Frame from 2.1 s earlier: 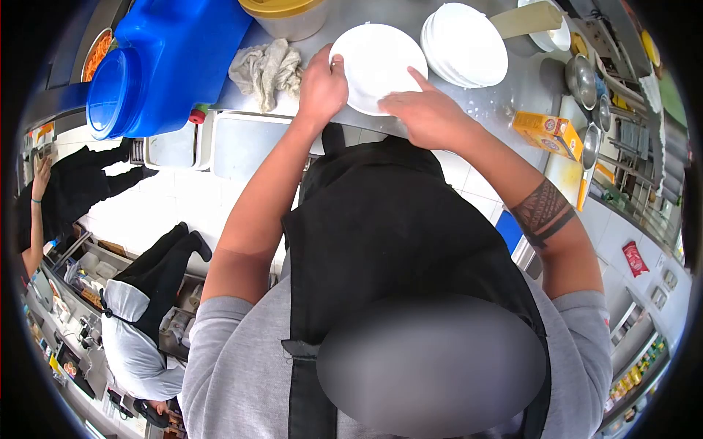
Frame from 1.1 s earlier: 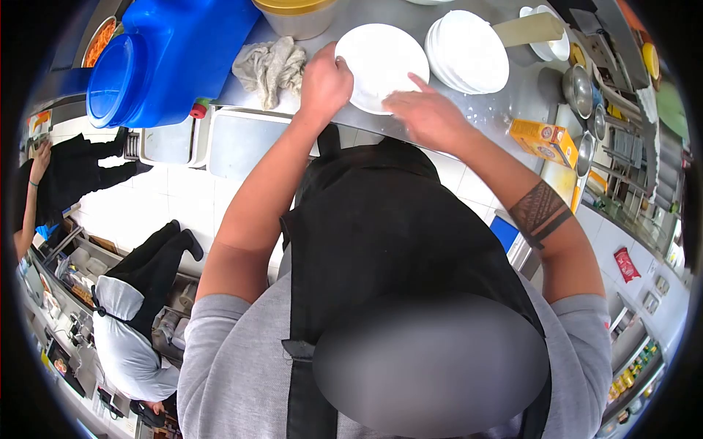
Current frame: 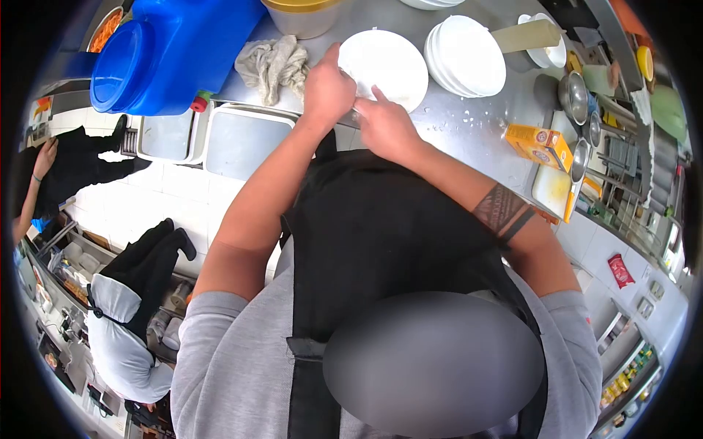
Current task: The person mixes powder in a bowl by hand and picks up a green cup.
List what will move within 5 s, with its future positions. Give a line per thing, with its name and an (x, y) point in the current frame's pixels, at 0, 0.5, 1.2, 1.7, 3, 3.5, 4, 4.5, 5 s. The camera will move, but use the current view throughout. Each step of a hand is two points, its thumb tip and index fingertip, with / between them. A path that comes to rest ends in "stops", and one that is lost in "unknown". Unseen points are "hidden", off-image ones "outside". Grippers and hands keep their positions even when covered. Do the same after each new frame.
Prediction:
white mixing bowl: (382, 72) (388, 79) (378, 79) (380, 78) (383, 87) (385, 85) (390, 83) (381, 84) (387, 84)
left hand: (340, 70)/(337, 43) (345, 63)/(347, 37) (338, 82)/(334, 54) (340, 80)/(334, 54) (341, 83)/(342, 47) (338, 80)/(345, 44) (346, 69)/(356, 34) (335, 85)/(335, 55) (341, 82)/(342, 52)
right hand: (376, 118)/(358, 109) (398, 120)/(379, 113) (374, 128)/(356, 119) (393, 119)/(376, 89) (393, 130)/(381, 125) (409, 124)/(388, 117) (410, 126)/(394, 119) (415, 119)/(393, 111) (422, 117)/(399, 111)

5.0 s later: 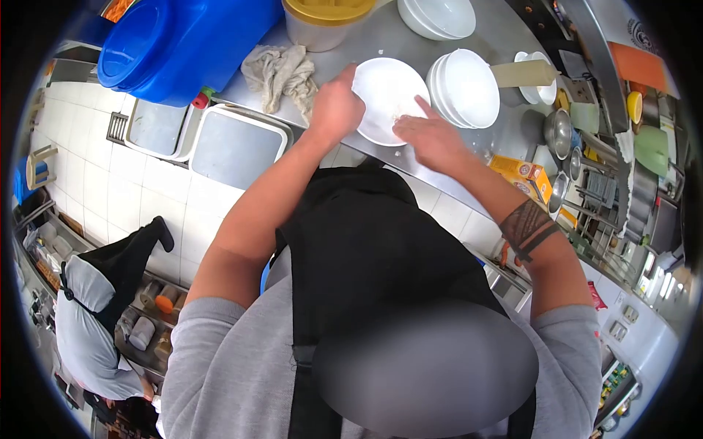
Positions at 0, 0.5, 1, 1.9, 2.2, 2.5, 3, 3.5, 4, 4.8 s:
left hand: (349, 93)/(353, 65) (350, 86)/(345, 59) (347, 96)/(348, 69) (349, 96)/(352, 67) (349, 91)/(354, 63) (352, 90)/(357, 62) (356, 92)/(361, 66) (346, 88)/(339, 62) (346, 91)/(353, 65) (352, 84)/(344, 62)
right hand: (417, 136)/(397, 128) (402, 149)/(390, 144) (395, 147)/(376, 137) (411, 138)/(394, 131) (378, 149)/(361, 136) (393, 149)/(375, 139) (375, 152)/(362, 142) (362, 145)/(348, 133) (363, 156)/(355, 144) (402, 146)/(391, 142)

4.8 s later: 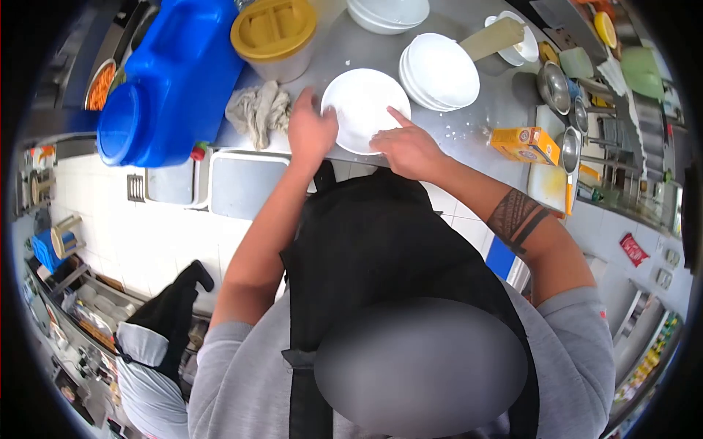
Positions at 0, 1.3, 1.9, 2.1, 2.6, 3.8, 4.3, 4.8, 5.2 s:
white mixing bowl: (366, 111) (369, 107) (371, 112) (372, 113) (370, 113) (350, 97) (350, 97) (346, 97) (371, 112)
left hand: (324, 103)/(311, 84) (337, 90)/(332, 93) (339, 95)/(335, 94) (340, 94)/(336, 94) (338, 96)/(336, 94) (363, 163)/(376, 167) (360, 126)/(367, 120) (318, 108)/(310, 97) (340, 118)/(334, 108)
right hand: (389, 147)/(377, 146) (346, 116)/(354, 130) (388, 156)/(375, 140) (396, 154)/(381, 145) (394, 120)/(377, 115) (396, 160)/(388, 141) (430, 157)/(423, 150) (430, 152)/(430, 141) (444, 135)/(440, 125)

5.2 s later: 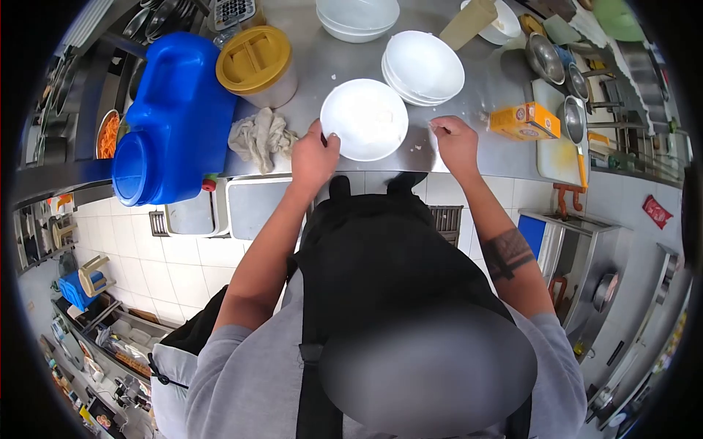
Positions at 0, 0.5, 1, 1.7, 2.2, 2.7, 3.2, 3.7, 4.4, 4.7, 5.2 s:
left hand: (333, 132)/(326, 123) (327, 108)/(327, 101) (325, 108)/(326, 99) (328, 105)/(330, 95) (331, 104)/(333, 95) (333, 104)/(333, 96) (332, 102)/(333, 93) (261, 147)/(254, 123) (261, 145)/(256, 130) (256, 131)/(250, 135) unknown
right hand: (438, 129)/(431, 120) (352, 157)/(368, 152) (349, 153)/(355, 156) (340, 159)/(341, 152) (386, 155)/(379, 155) (366, 147)/(378, 141) (397, 160)/(383, 156) (396, 161)/(378, 159) stops

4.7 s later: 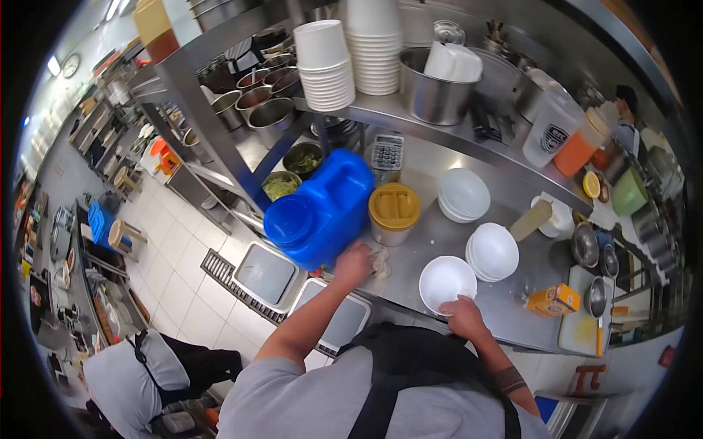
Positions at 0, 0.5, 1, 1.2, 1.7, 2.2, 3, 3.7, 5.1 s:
green cup with handle: (628, 194) (628, 194) (628, 194) (628, 194) (628, 194) (628, 192) (623, 188) (586, 305) (615, 310)
left hand: (373, 255)/(367, 255) (177, 278)/(143, 215) outside outside outside/(410, 387) (618, 220)/(618, 204) (621, 197)/(620, 198) (570, 299)/(555, 312) (591, 330)/(579, 324)

